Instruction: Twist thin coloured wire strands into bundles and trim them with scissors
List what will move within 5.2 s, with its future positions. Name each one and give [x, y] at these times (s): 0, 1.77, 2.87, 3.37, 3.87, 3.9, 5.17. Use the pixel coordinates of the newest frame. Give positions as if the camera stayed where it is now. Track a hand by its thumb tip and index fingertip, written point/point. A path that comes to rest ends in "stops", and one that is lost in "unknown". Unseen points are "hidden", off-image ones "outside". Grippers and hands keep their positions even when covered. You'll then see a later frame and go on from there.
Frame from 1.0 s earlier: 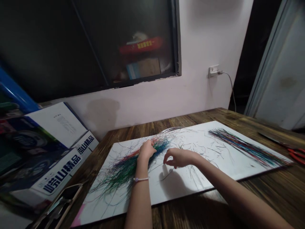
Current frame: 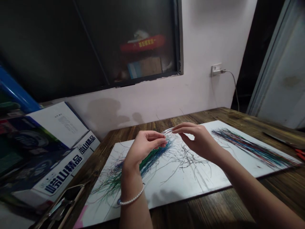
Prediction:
left hand: [166, 141]/[166, 140] [127, 146]/[126, 146] [146, 145]/[144, 143] [174, 151]/[171, 148] [176, 156]/[173, 152] [176, 156]/[173, 152] [181, 154]/[179, 152]
right hand: [181, 134]/[171, 136] [183, 135]/[182, 132] [193, 123]/[188, 122] [182, 155]/[182, 153] [183, 158]/[183, 155] [183, 158]/[183, 156] [181, 144]/[181, 143]

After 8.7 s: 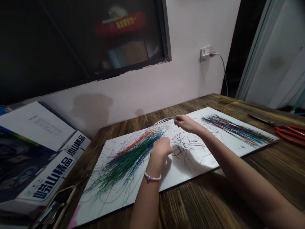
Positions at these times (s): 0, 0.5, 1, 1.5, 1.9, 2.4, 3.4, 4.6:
small bunch of thin green wire strands: hidden [172, 115] [159, 118] [166, 113] [181, 106] [195, 97] [182, 106] [168, 119]
left hand: [173, 147]/[170, 143] [159, 131]/[157, 132] [164, 127]/[164, 129] [165, 128]/[167, 128] [167, 123]/[165, 126] [150, 142]/[147, 140] [144, 131]/[142, 130] [153, 152]/[151, 152]
right hand: [172, 124]/[171, 122] [170, 117]/[169, 119] [160, 122]/[161, 125] [160, 123]/[161, 124] [178, 101]/[184, 114] [190, 98]/[191, 103] [176, 109]/[178, 113] [163, 117]/[170, 128]

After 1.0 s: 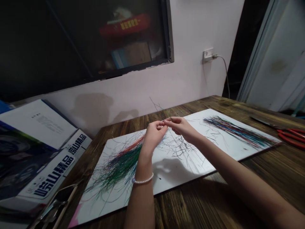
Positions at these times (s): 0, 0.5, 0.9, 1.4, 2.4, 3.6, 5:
small bunch of thin green wire strands: [162, 118] [170, 113] [185, 106] [199, 98] [186, 106] [171, 118] [169, 119]
left hand: [167, 127]/[167, 129] [169, 128]/[170, 128] [170, 123]/[168, 126] [152, 142]/[149, 139] [146, 131]/[144, 130] [154, 152]/[152, 152] [151, 124]/[144, 125]
right hand: [164, 122]/[164, 125] [164, 122]/[164, 124] [182, 101]/[188, 114] [194, 99]/[194, 103] [180, 109]/[182, 113] [167, 117]/[173, 128] [162, 123]/[166, 127]

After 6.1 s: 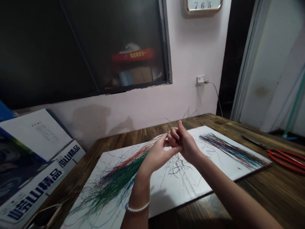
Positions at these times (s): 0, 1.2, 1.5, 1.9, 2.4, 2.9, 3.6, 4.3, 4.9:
small bunch of thin green wire strands: [177, 129] [171, 136] [167, 141] [134, 126] [133, 125] [141, 125] [154, 128] [163, 129] [160, 129]
left hand: [180, 146]/[177, 139] [169, 141]/[172, 138] [165, 142]/[167, 152] [137, 128]/[140, 129] [137, 126]/[140, 126] [147, 126]/[148, 127] [160, 128]/[163, 131] [165, 134]/[167, 136] [163, 133]/[165, 135]
right hand: [179, 119]/[179, 139] [173, 126]/[167, 129] [166, 131]/[157, 131] [152, 174]/[154, 179] [155, 176]/[157, 178] [164, 143]/[163, 144] [165, 147]/[166, 148] [173, 134]/[173, 138] [218, 113]/[220, 115]

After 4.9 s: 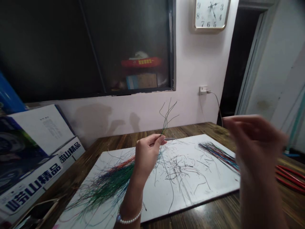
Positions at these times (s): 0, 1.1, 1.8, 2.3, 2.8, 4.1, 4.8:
small bunch of thin green wire strands: [163, 133] [160, 129] [173, 134] [176, 135] [178, 136] [187, 141] [187, 138]
left hand: [165, 137]/[166, 139] [164, 135]/[162, 136] [172, 139]/[174, 141] [175, 142]/[177, 142] [183, 141]/[185, 142] [191, 152]/[195, 159] [186, 143]/[186, 153]

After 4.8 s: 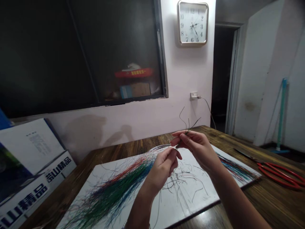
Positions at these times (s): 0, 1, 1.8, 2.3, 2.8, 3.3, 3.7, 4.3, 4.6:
small bunch of thin green wire strands: [178, 145] [165, 148] [157, 156] [159, 151] [162, 147] [163, 146] [161, 147] [167, 152] [166, 154]
left hand: [178, 150]/[179, 160] [166, 148]/[170, 140] [149, 145]/[148, 141] [154, 145]/[154, 143] [161, 145]/[160, 143] [163, 145]/[164, 145] [163, 147]/[163, 145] [171, 150]/[173, 148] [169, 150]/[171, 147]
right hand: [181, 134]/[174, 135] [165, 151]/[171, 163] [159, 159]/[163, 173] [158, 154]/[162, 171] [162, 149]/[160, 161] [164, 148]/[159, 157] [170, 143]/[162, 145] [169, 146]/[161, 145] [167, 146]/[159, 145]

